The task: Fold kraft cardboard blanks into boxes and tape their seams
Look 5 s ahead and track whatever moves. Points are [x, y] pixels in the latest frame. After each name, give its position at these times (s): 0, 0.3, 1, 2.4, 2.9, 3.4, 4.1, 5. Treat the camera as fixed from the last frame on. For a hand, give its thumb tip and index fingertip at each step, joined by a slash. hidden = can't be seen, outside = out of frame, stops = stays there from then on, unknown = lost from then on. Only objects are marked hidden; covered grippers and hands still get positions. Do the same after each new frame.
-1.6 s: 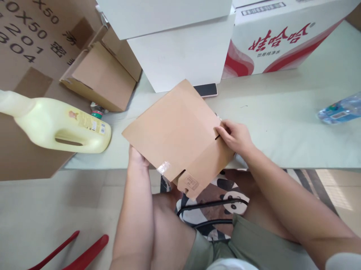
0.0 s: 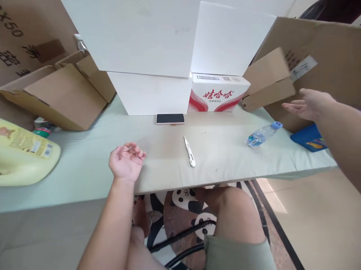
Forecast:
kraft cardboard box: [266, 79] [246, 100] stops
kraft cardboard box: [59, 97] [59, 97] [59, 97] [153, 161] [158, 172] [153, 175] [145, 159] [175, 147]
left hand: [121, 145]/[132, 146] [118, 147]/[130, 149] [60, 167]/[65, 168] [90, 144]/[101, 149] [134, 139]/[124, 136] [127, 146]/[132, 141] unknown

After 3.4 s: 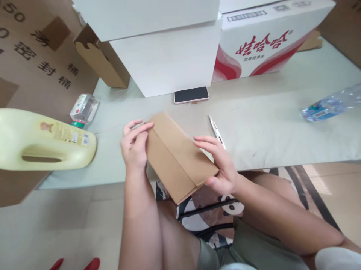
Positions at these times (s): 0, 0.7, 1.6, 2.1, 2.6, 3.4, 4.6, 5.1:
kraft cardboard box: [178, 157] [168, 142] [198, 126] [175, 148] [177, 153] [214, 147] [211, 149] [185, 142]
white utility knife: [217, 132] [217, 132] [217, 132] [217, 132] [216, 126] [245, 125] [256, 150] [219, 120]
right hand: [205, 181]/[195, 145] [218, 149]/[215, 118] [224, 127]/[221, 105] [205, 142]/[191, 132] [218, 134]/[217, 124] [214, 121]/[208, 121] [226, 138]/[215, 136] [223, 135]/[214, 124]

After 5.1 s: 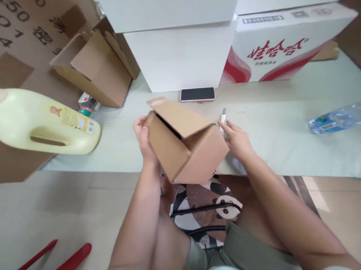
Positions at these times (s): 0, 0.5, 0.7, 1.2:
kraft cardboard box: [186, 141] [184, 129] [184, 117] [195, 115]
left hand: [145, 122]/[147, 120] [143, 125]/[153, 121] [139, 122]/[154, 120] [159, 125]/[157, 130]
right hand: [225, 138]/[218, 126] [218, 155]/[215, 119] [210, 145]/[219, 118] [210, 140]/[226, 113]

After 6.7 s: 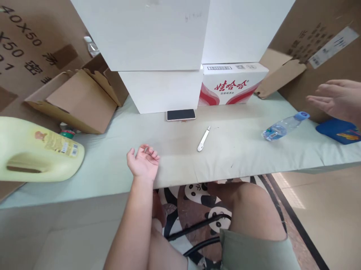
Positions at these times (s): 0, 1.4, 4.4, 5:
kraft cardboard box: [76, 103] [61, 124] [182, 146] [178, 154]
left hand: [132, 146]/[144, 147] [86, 174]/[90, 174] [165, 152]/[162, 154] [154, 148]/[154, 138]

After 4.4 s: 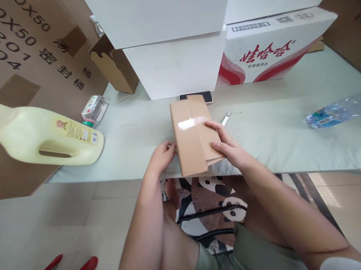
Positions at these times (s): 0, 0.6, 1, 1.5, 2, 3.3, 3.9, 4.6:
kraft cardboard box: [195, 135] [186, 147] [188, 146] [188, 147] [186, 148] [191, 144] [177, 136] [191, 124]
white utility knife: [226, 119] [222, 125] [230, 106] [240, 147] [218, 153] [261, 147] [214, 117] [214, 117]
left hand: [176, 141]/[173, 142] [164, 137]/[163, 125] [165, 138]/[165, 126] [166, 138]/[165, 126] [166, 139]/[165, 126] [164, 140]/[160, 128] [150, 130]/[150, 128] [149, 134]/[152, 135]
right hand: [210, 144]/[203, 125] [217, 135]/[218, 128] [216, 131]/[223, 118] [225, 145]/[238, 151] [208, 149]/[202, 149] [252, 135]/[236, 145] [216, 141]/[208, 135] [208, 146]/[209, 129]

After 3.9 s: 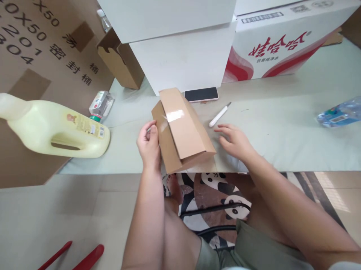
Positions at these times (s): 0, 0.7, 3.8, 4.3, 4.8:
kraft cardboard box: [182, 131] [196, 119] hidden [206, 167] [199, 157]
left hand: [155, 124]/[155, 122] [154, 128]/[157, 130] unknown
right hand: [221, 138]/[213, 131] [214, 141]/[214, 125] unknown

